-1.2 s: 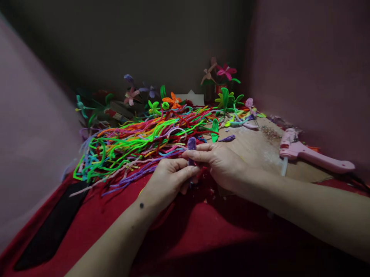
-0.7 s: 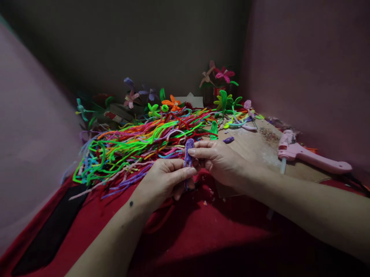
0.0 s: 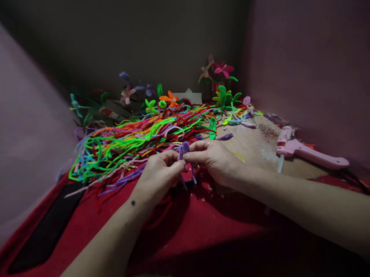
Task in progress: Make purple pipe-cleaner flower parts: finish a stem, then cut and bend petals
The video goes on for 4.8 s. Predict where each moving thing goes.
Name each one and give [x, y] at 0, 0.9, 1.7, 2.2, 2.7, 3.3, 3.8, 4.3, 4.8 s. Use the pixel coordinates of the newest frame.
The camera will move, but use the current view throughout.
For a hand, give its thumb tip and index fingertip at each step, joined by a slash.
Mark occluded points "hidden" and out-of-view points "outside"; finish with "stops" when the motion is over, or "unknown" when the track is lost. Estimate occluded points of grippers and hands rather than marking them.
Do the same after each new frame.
purple pipe-cleaner petal with stem: [184, 152] [187, 150] [181, 145] [186, 149] [187, 148] [186, 150] [187, 150] [189, 151] [183, 143]
left hand: [189, 163]/[184, 165] [194, 164]/[192, 167] [182, 154]/[176, 155] [187, 163]/[186, 166] [190, 159]/[188, 164] [194, 163]/[183, 156] [185, 163]/[184, 165] [195, 166]/[191, 164] [183, 154]/[183, 158]
right hand: [183, 158]/[187, 156] [185, 148]/[192, 152] [185, 149]/[192, 154] [186, 150]/[191, 154] [185, 151]/[189, 154] [184, 151]/[188, 154] [186, 150]/[187, 149] [188, 149]/[191, 151] [185, 152]/[188, 157]

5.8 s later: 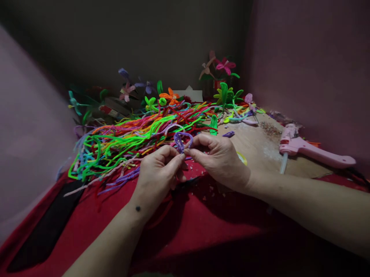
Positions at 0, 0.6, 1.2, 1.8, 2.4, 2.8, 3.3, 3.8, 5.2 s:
purple pipe-cleaner petal with stem: [183, 142] [182, 141] [189, 143] [189, 149] [188, 150] [188, 145] [182, 156] [183, 155] [185, 149]
left hand: [187, 155]/[184, 163] [184, 156]/[184, 160] [188, 156]/[188, 160] [184, 159]/[176, 161] [185, 159]/[178, 162] [193, 160]/[190, 160] [182, 154]/[185, 148] [185, 154]/[184, 154] [177, 145]/[180, 148]
right hand: [189, 150]/[188, 154] [187, 139]/[189, 153] [184, 147]/[184, 146] [182, 153]/[184, 156] [182, 156]/[184, 161] [182, 150]/[188, 156] [178, 164]/[185, 173] [176, 167]/[195, 174] [180, 158]/[193, 164]

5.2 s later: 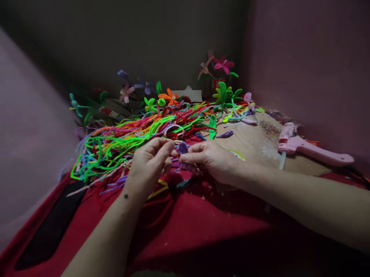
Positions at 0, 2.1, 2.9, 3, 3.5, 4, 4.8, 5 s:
purple pipe-cleaner petal with stem: [183, 149] [180, 129] [180, 146] [180, 147] stops
right hand: [178, 158]/[191, 164] [177, 137]/[185, 144] [178, 154]/[180, 164] [178, 155]/[179, 165] [177, 157]/[187, 165] [177, 159]/[187, 161] [182, 158]/[185, 162] [182, 159]/[187, 163]

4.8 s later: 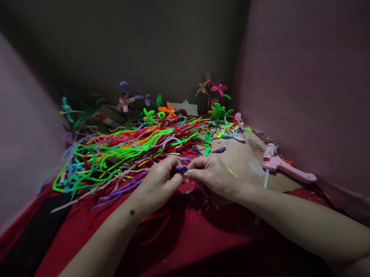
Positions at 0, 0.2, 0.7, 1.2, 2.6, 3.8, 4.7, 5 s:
left hand: [183, 174]/[183, 176] [184, 170]/[184, 170] [185, 164]/[186, 166] [186, 169]/[190, 170] [188, 167]/[187, 163] [187, 170]/[189, 164] [188, 167]/[188, 165] [187, 174]/[192, 173]
right hand: [185, 175]/[188, 178] [184, 175]/[189, 179] [186, 176]/[193, 181] [184, 176]/[192, 182] [186, 167]/[190, 171] [185, 172]/[193, 177] [184, 175]/[192, 180] [185, 179]/[195, 184]

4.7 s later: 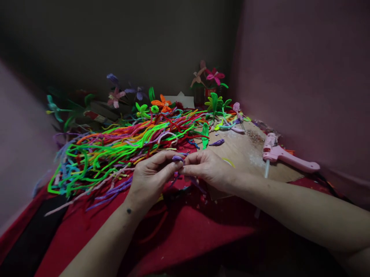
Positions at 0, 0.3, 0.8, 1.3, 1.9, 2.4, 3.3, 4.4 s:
purple pipe-cleaner petal with stem: [177, 160] [180, 164] [185, 152] [190, 150] [190, 151] [191, 152] [189, 159] [191, 161]
left hand: [183, 163]/[183, 160] [182, 169]/[187, 168] [187, 166]/[182, 169] [191, 166]/[192, 168] [188, 160]/[184, 156] [185, 160]/[185, 156] [186, 166]/[182, 172] [184, 168]/[185, 184]
right hand: [179, 172]/[187, 176] [180, 175]/[191, 179] [183, 159]/[187, 163] [182, 155]/[186, 157] [187, 159]/[187, 158] [186, 157]/[187, 161] [187, 162]/[188, 167] [186, 168]/[190, 171]

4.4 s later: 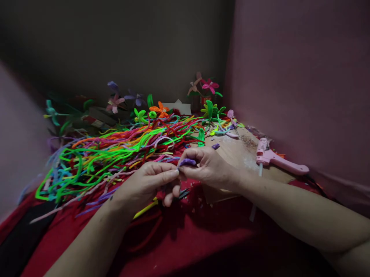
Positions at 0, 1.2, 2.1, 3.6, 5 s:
purple pipe-cleaner petal with stem: [186, 162] [191, 146] [188, 155] [214, 140] [214, 140]
left hand: [179, 170]/[180, 187] [180, 165]/[178, 174] [186, 170]/[181, 182] [160, 150]/[159, 152] [131, 173]/[132, 177]
right hand: [181, 170]/[185, 173] [182, 150]/[185, 154] [185, 146]/[184, 157] [186, 156]/[190, 172] [173, 166]/[177, 178]

